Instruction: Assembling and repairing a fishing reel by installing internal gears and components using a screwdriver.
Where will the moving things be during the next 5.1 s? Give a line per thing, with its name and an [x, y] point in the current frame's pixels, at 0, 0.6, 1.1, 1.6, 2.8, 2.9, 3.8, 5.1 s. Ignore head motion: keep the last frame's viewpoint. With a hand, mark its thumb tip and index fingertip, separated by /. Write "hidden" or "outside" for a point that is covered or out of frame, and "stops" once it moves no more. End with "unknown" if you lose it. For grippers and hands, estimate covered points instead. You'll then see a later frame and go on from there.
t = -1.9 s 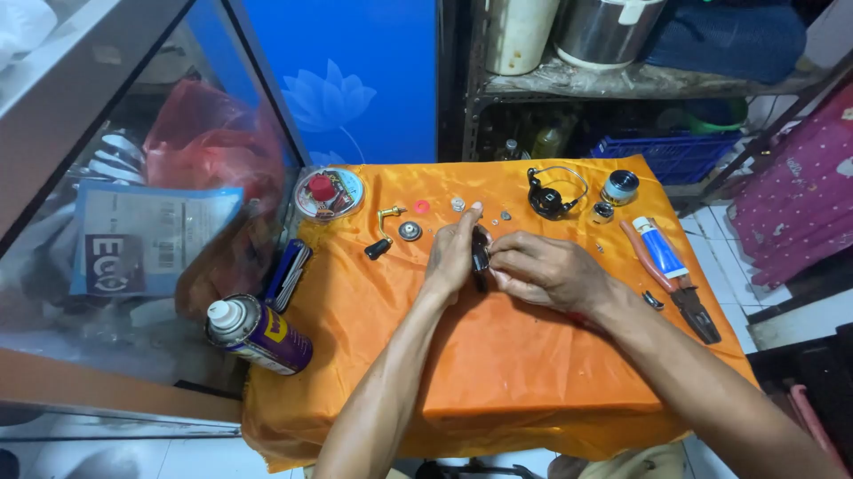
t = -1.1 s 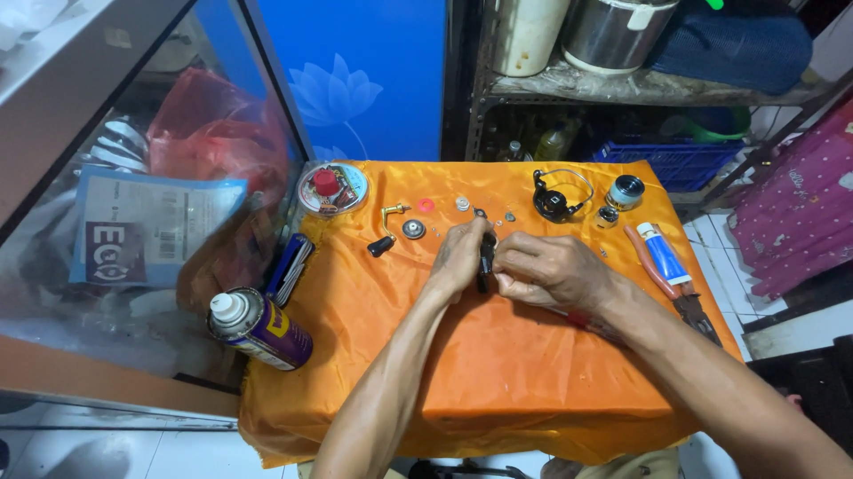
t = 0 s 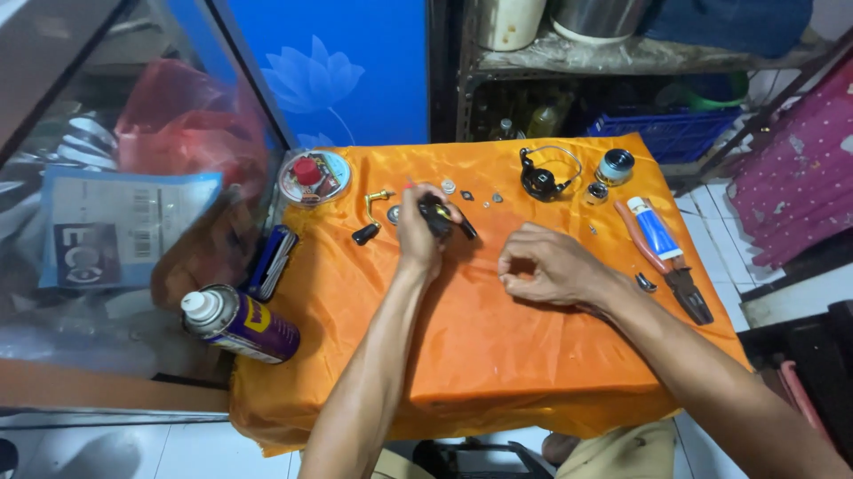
black fishing reel body: [437, 217] [440, 217] [469, 217] [468, 220] [474, 234] [477, 236] [478, 216] [473, 219]
black reel side cover with gold ring: [440, 212] [443, 213] hidden hidden hidden hidden [474, 224] [462, 218]
left hand: [424, 182]/[442, 196] [420, 191]/[446, 197] [451, 189]/[484, 204] [450, 198]/[477, 206] [465, 204]/[490, 212] [470, 204]/[491, 214] [442, 195]/[457, 201] [445, 186]/[488, 218]
right hand: [503, 282]/[511, 272] [492, 255]/[500, 248] [477, 230]/[477, 206] [479, 235]/[480, 215] [504, 235]/[512, 211] [507, 232]/[514, 204] [486, 228]/[506, 196] [475, 245]/[491, 204]

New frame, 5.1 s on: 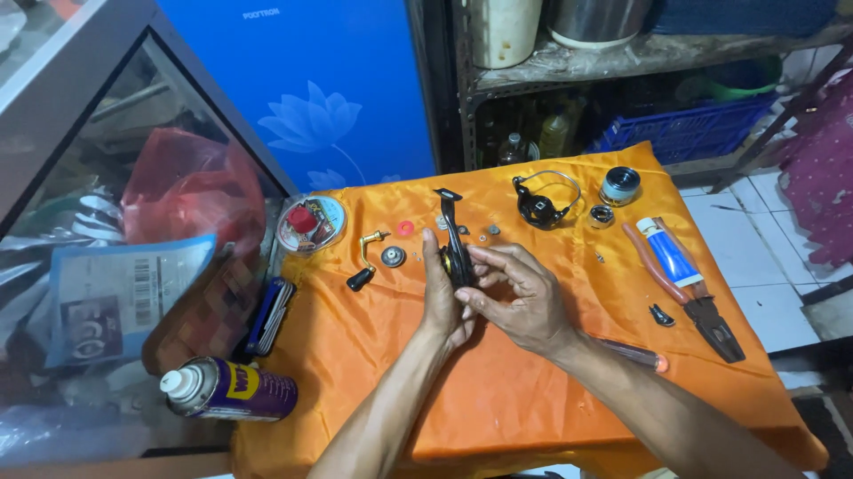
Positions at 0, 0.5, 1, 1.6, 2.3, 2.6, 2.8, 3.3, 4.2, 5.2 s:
black fishing reel body: [457, 262] [461, 258] [478, 247] [478, 245] [480, 251] [484, 257] [481, 254] [473, 252] [458, 245] [468, 259]
black reel side cover with gold ring: [446, 262] [452, 261] [483, 255] [483, 253] [484, 260] [488, 267] [487, 269] [485, 255] [509, 236] [498, 280]
left hand: [426, 231]/[477, 257] [435, 230]/[485, 261] [454, 245]/[474, 238] [457, 241]/[471, 226] [470, 250]/[488, 232] [462, 252]/[488, 239] [456, 247]/[484, 233] [435, 239]/[464, 235] [441, 241]/[453, 232] [449, 245]/[466, 233]
right hand: [460, 292]/[472, 247] [470, 282]/[476, 251] [481, 266]/[495, 241] [485, 268]/[499, 244] [485, 278]/[496, 250] [487, 280]/[502, 255] [485, 285]/[505, 264] [485, 271]/[493, 241] [527, 239]/[523, 214] [497, 269]/[491, 248]

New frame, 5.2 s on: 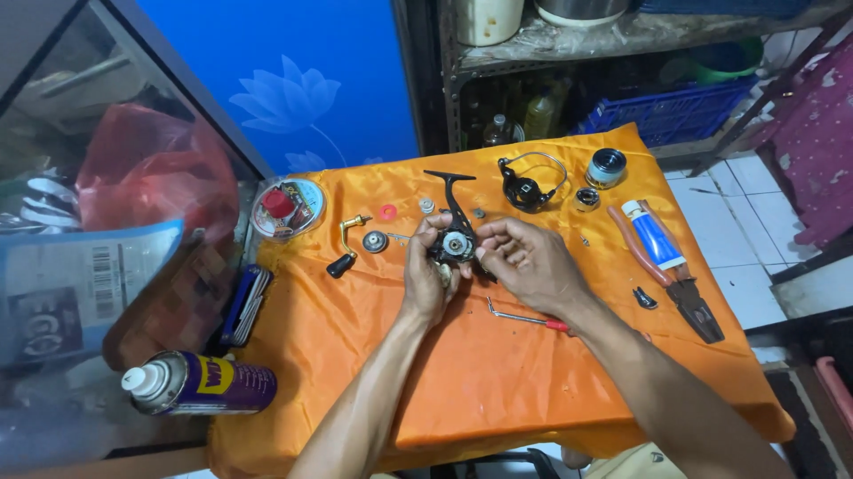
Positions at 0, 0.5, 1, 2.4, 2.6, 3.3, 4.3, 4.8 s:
black fishing reel body: [454, 245] [471, 248] [468, 248] [446, 261] [448, 266] [435, 262] stops
left hand: [434, 231]/[452, 217] [450, 239]/[468, 231] [448, 236]/[468, 225] [407, 216]/[467, 226] [409, 219]/[477, 231] [357, 239]/[457, 228] [359, 244]/[457, 242] [358, 241]/[457, 240]
right hand: [484, 255]/[478, 233] [492, 247]/[486, 233] [489, 247]/[487, 236] [495, 242]/[494, 192] [500, 244]/[490, 191] [473, 256]/[472, 238] [478, 265]/[472, 257] [478, 262]/[470, 256]

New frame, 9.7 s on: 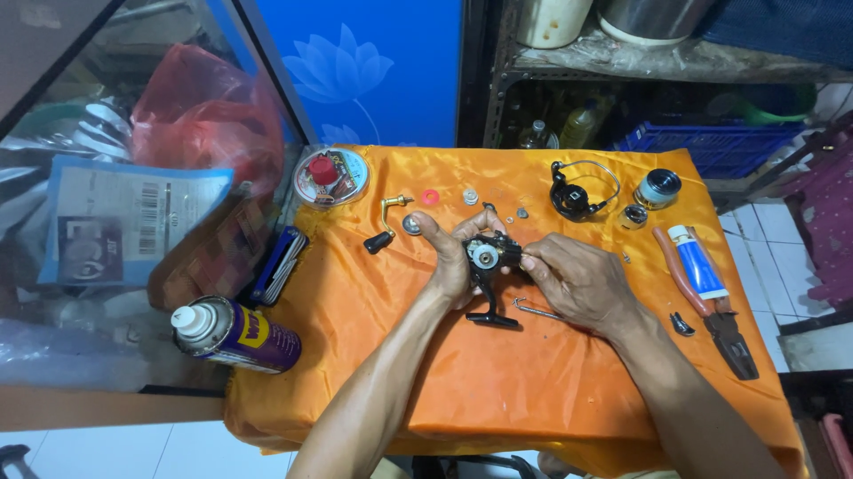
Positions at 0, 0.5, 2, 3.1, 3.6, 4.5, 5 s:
black fishing reel body: [486, 255] [490, 254] [499, 246] [504, 239] stops
left hand: [415, 216]/[508, 238] [420, 217]/[506, 234] [443, 203]/[515, 224] [503, 241]/[513, 218] stops
right hand: [528, 258]/[521, 261] [526, 260]/[531, 237] [541, 241]/[533, 231] [543, 243]/[541, 232] [543, 246]/[541, 233] [547, 246]/[538, 241] [543, 244]/[536, 244]

